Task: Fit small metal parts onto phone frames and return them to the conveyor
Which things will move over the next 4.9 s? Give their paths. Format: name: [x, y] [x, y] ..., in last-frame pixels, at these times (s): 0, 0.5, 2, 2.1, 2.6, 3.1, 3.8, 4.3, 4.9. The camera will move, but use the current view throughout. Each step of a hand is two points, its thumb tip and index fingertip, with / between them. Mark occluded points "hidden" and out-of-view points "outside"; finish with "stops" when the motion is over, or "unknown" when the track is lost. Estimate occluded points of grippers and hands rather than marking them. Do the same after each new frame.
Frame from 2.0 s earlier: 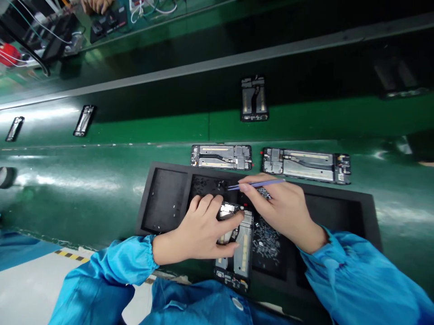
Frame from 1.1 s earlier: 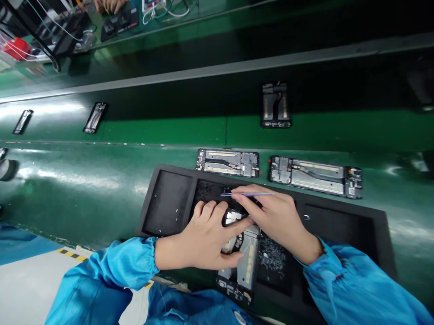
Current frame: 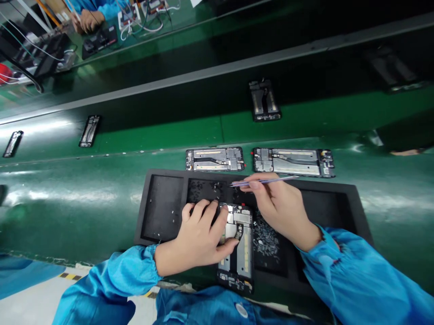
purple tweezers: [263, 181] [261, 183] [249, 190] [250, 187] [255, 185] [275, 171] [352, 189] [300, 195] [317, 196]
phone frame with flex cable: [235, 248] [236, 247] [239, 249] [240, 248] [240, 250] [240, 249] [241, 253] [189, 99] [198, 114]
phone frame with flex cable: [89, 131] [89, 131] [89, 131] [89, 131] [89, 131] [89, 131] [89, 131] [89, 131] [135, 115]
left hand: [236, 238]/[227, 209] [234, 238]/[227, 210] [227, 227]/[224, 205] [227, 227]/[224, 206] [223, 226]/[224, 204] [225, 227]/[224, 206] [236, 253]/[236, 225] [191, 112]/[181, 86] [127, 119]/[116, 116]
right hand: [251, 183]/[246, 184] [248, 183]/[243, 184] [236, 191]/[236, 195] [238, 188]/[236, 193] [244, 184]/[244, 197] [266, 165]/[261, 185] [332, 187]/[302, 183] [287, 194]/[286, 196] [303, 193]/[292, 200]

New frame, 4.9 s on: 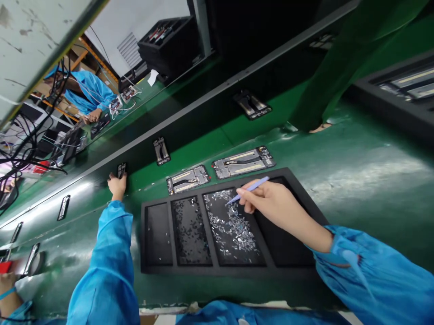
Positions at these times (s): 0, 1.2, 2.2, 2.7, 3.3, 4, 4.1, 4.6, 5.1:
purple tweezers: [248, 190] [206, 198] [187, 198] [188, 204] [185, 204] [206, 193] [204, 194] [204, 194] [212, 198]
phone frame with flex cable: [122, 172] [212, 240] [202, 239] [213, 238] [200, 252] [204, 269] [205, 268] [205, 280] [211, 271]
left hand: [124, 172]/[117, 172] [240, 275]/[223, 238] [222, 264]/[218, 240] [230, 276]/[220, 242] [229, 275]/[221, 245] [236, 275]/[227, 240] [236, 273]/[226, 239] [204, 229]/[200, 219] [205, 229]/[203, 216]
right hand: [234, 190]/[240, 197] [197, 199]/[201, 202] [179, 205]/[183, 206] [182, 209]/[184, 210] [178, 210]/[185, 213] [199, 196]/[203, 203] [200, 199]/[201, 204] [202, 200]/[200, 203] [204, 204]/[210, 208]

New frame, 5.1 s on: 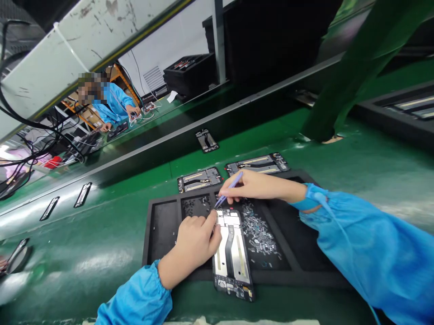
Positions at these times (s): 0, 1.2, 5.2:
purple tweezers: [229, 190] [246, 185] hidden
phone frame with flex cable: [231, 253] [231, 253] [197, 152]
phone frame with flex cable: [83, 194] [83, 194] [99, 193]
left hand: [217, 226]/[216, 213] [221, 230]/[218, 213] [100, 194]/[93, 196]
right hand: [220, 193]/[225, 201] [238, 184]/[235, 185] unknown

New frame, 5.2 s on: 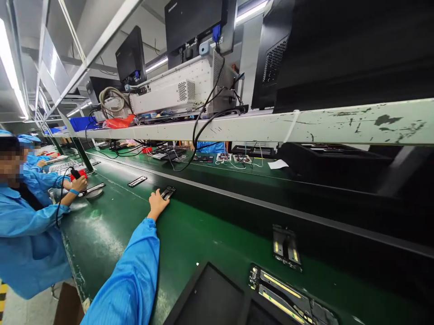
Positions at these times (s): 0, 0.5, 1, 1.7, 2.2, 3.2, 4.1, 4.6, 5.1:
phone frame with flex cable: [167, 193] [198, 254] outside outside outside outside outside outside outside

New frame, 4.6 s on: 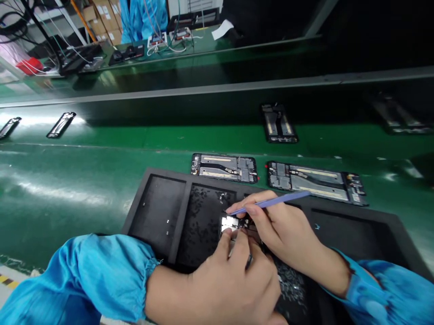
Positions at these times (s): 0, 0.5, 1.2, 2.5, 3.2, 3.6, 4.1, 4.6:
purple tweezers: [268, 203] [268, 201] [263, 191] [216, 195] [224, 186] [287, 200] [269, 205] [277, 204]
phone frame with flex cable: [239, 248] [239, 248] [241, 249] [238, 249] [238, 250] [240, 284] [243, 287] [245, 286]
left hand: [285, 318]/[271, 259] [284, 317]/[269, 260] [284, 320]/[269, 261] outside/[268, 263] outside/[272, 262] [223, 196]/[227, 205] [223, 214]/[227, 217] [224, 211]/[226, 211]
right hand: [246, 204]/[238, 208] [245, 204]/[235, 209] [252, 190]/[245, 195] [204, 197]/[201, 206] [212, 187]/[206, 192] [264, 193]/[284, 190] [252, 204]/[266, 208] [259, 201]/[274, 207]

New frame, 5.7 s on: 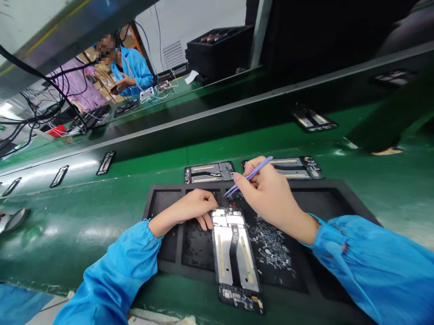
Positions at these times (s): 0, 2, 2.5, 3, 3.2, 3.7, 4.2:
purple tweezers: [248, 177] hidden [255, 168] [250, 185] [243, 189] [249, 186] [261, 176]
phone frame with flex cable: [235, 258] [197, 142] stops
phone frame with flex cable: [105, 162] [105, 162] [113, 160] [234, 269] [237, 275] [233, 259] [234, 253]
left hand: [217, 209]/[217, 209] [169, 142]/[162, 140] [120, 163]/[109, 162] [249, 272]/[196, 251] [237, 248]/[220, 209] [241, 225]/[232, 215] [241, 208]/[231, 212]

